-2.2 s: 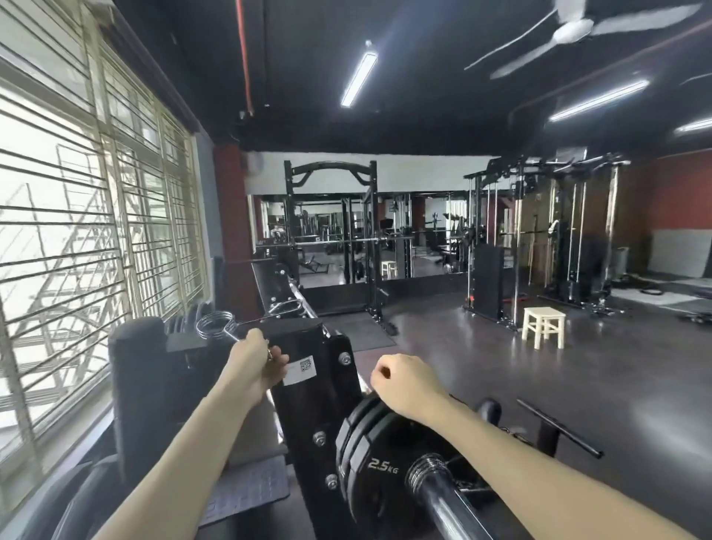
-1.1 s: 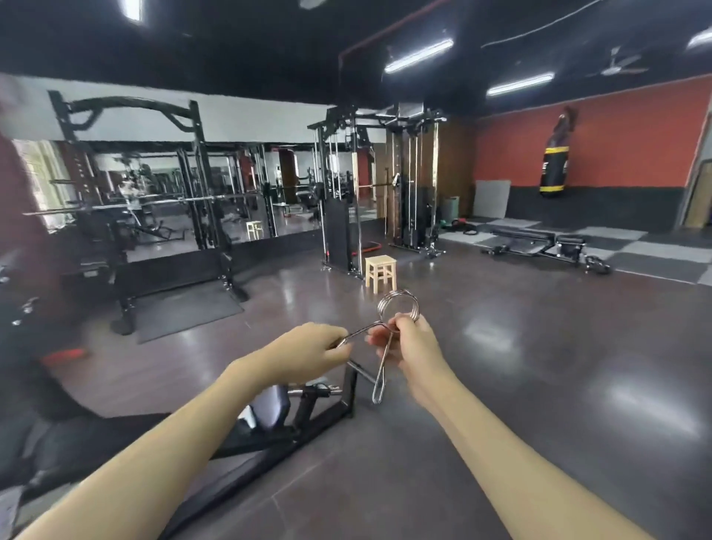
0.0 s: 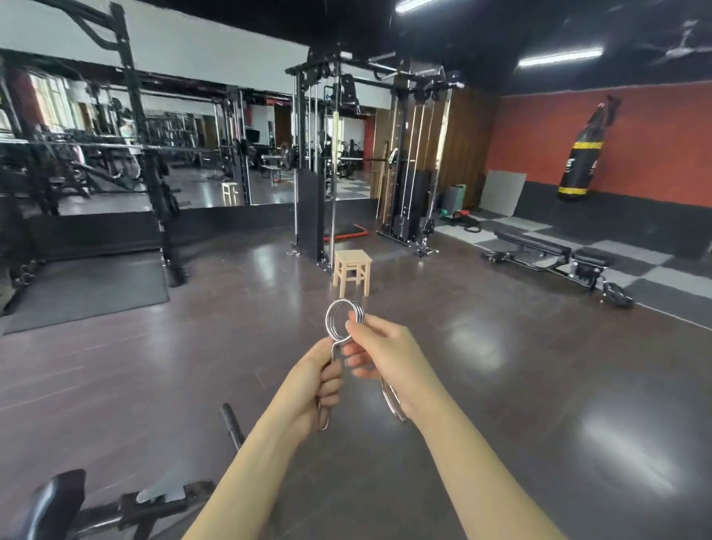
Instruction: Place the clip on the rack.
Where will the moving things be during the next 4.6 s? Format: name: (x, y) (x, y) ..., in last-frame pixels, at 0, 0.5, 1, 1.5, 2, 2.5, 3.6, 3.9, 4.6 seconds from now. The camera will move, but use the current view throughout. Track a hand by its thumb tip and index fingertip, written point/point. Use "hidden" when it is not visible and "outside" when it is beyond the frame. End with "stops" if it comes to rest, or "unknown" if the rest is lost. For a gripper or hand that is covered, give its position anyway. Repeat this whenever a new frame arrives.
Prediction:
metal spring clip: (348, 340) (333, 260) (279, 230) (190, 215) (100, 207) outside outside outside outside
left hand: (340, 343)/(340, 357) (332, 257)/(335, 252) (284, 224)/(282, 222) (192, 205)/(199, 218) (95, 205)/(111, 200) outside outside outside outside
right hand: (350, 325)/(342, 335) (331, 255)/(322, 255) (277, 223)/(270, 221) (197, 200)/(191, 204) (98, 190)/(92, 195) outside outside outside outside

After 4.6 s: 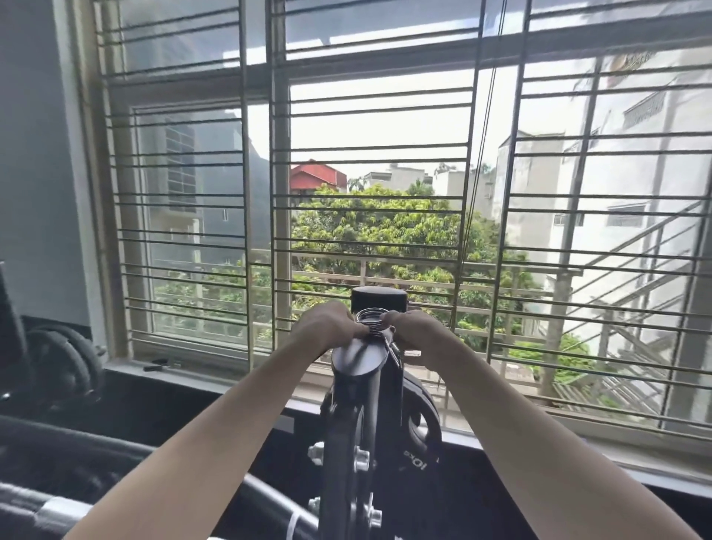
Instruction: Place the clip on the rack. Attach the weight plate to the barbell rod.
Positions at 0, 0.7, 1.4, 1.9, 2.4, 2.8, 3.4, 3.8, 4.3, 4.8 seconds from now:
black 2.5 kg weight plate: hidden hidden hidden hidden hidden (403, 395) (403, 395) (394, 409) (393, 386) (396, 354)
left hand: (368, 328)/(351, 343) (362, 308)/(339, 294) (669, 387)/(647, 414) (668, 456)/(644, 478) (571, 403)/(547, 412) (491, 371)/(478, 382) (397, 352)/(379, 363) (380, 370)/(367, 372) (388, 355)/(376, 349) (391, 332)/(395, 337)
right hand: (383, 318)/(386, 329) (400, 315)/(400, 331) outside outside (609, 413)/(614, 426) (504, 389)/(515, 394) (413, 382)/(413, 413) (387, 383)/(398, 420) (391, 391)/(398, 407) (397, 345)/(383, 355)

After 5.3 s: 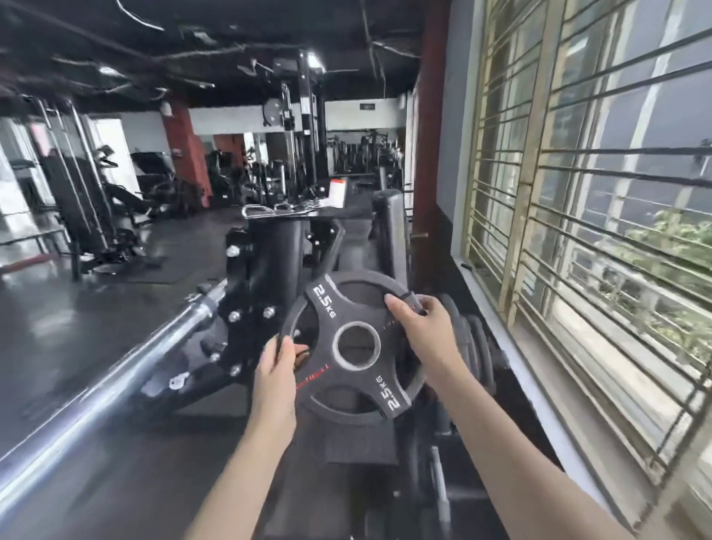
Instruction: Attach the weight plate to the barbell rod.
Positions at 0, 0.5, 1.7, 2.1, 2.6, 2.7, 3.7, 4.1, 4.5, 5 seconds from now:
black 2.5 kg weight plate: (356, 346) (145, 443) outside outside (86, 404) (110, 387) (189, 321) stops
black 2.5 kg weight plate: (485, 352) (485, 352) (485, 352) (485, 352) (485, 352) (485, 352) (485, 352) (485, 352) (485, 352) (487, 372)
left hand: (288, 336)/(301, 335) outside/(55, 453) outside outside (29, 343)/(54, 334) (69, 318)/(88, 330) (165, 265)/(147, 259) (364, 274)/(365, 283) (510, 306)/(492, 305) (478, 325)/(472, 326)
right hand: (389, 298)/(399, 309) (169, 330)/(200, 343) outside outside (130, 365)/(155, 365) (156, 356)/(177, 361) (235, 300)/(250, 307) (443, 340)/(424, 343) (517, 360)/(499, 388) (501, 346)/(482, 397)

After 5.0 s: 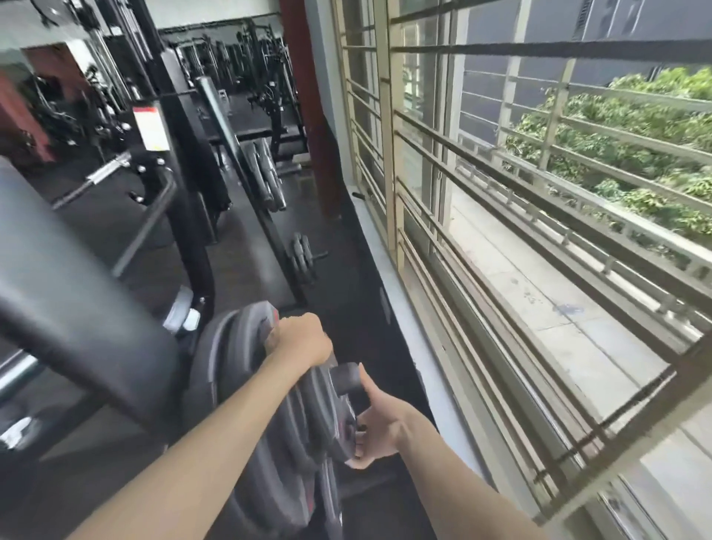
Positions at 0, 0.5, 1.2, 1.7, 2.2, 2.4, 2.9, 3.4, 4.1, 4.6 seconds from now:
black 2.5 kg weight plate: (332, 410) (403, 350) hidden hidden hidden hidden hidden outside outside outside
left hand: (312, 340)/(312, 335) (375, 300)/(364, 305) unknown
right hand: (348, 364)/(342, 423) (403, 332)/(401, 356) unknown

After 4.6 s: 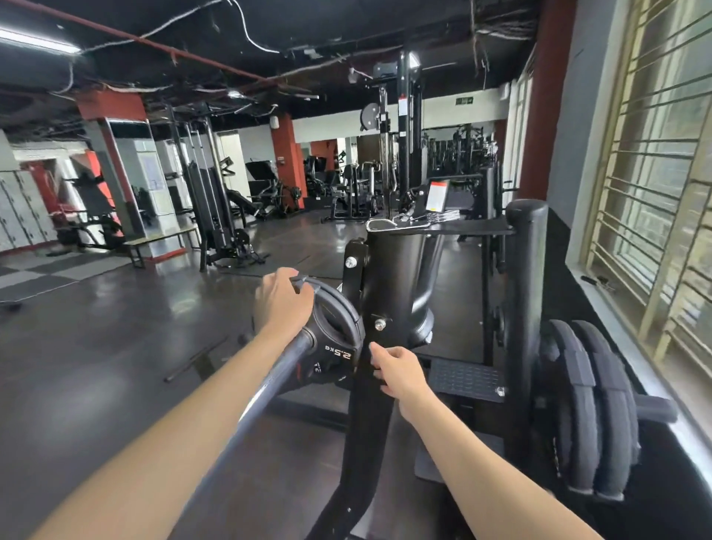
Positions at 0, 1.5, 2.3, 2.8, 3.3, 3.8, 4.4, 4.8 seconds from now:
black 2.5 kg weight plate: (315, 336) hidden hidden (320, 320) stops
black 2.5 kg weight plate: hidden (613, 429) (694, 380) (411, 465) outside outside (151, 533) (208, 461)
left hand: (304, 285)/(296, 274) (639, 369)/(624, 357) outside/(707, 303) (312, 445)/(317, 399) outside outside/(3, 527) (44, 460)/(76, 470) (117, 396)/(147, 408)
right hand: (370, 344)/(371, 359) (665, 401)/(633, 453) outside/(685, 374) (475, 449)/(440, 444) (160, 522)/(185, 507) outside/(199, 528) outside (226, 437)/(257, 462)

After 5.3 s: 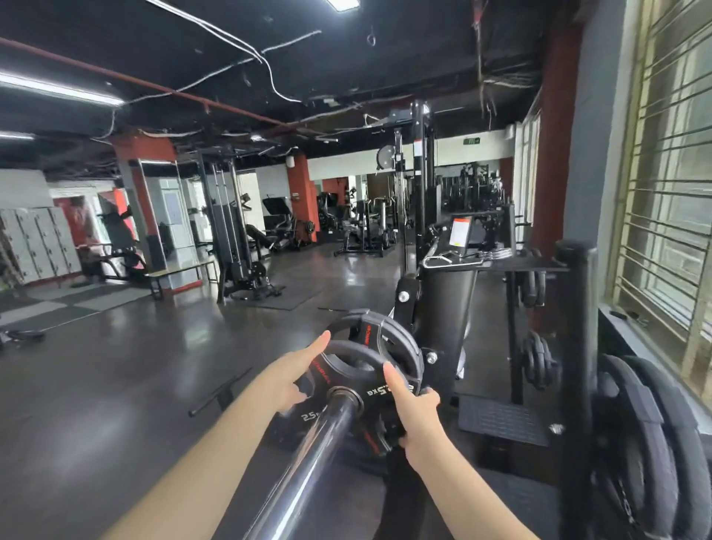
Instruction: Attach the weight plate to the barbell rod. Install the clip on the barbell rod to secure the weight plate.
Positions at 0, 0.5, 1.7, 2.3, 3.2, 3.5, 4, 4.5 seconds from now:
metal spring clip: (469, 258) (469, 258) (477, 225) (308, 362) outside outside outside outside
black 2.5 kg weight plate: (346, 401) (358, 377) (374, 367) stops
left hand: (332, 328)/(324, 353) (353, 313)/(327, 337) (457, 197)/(466, 208) (302, 307)/(326, 305) outside outside outside/(271, 519) outside
right hand: (382, 359)/(420, 381) (391, 335)/(420, 361) (518, 263)/(466, 271) (265, 413)/(271, 406) outside outside outside outside

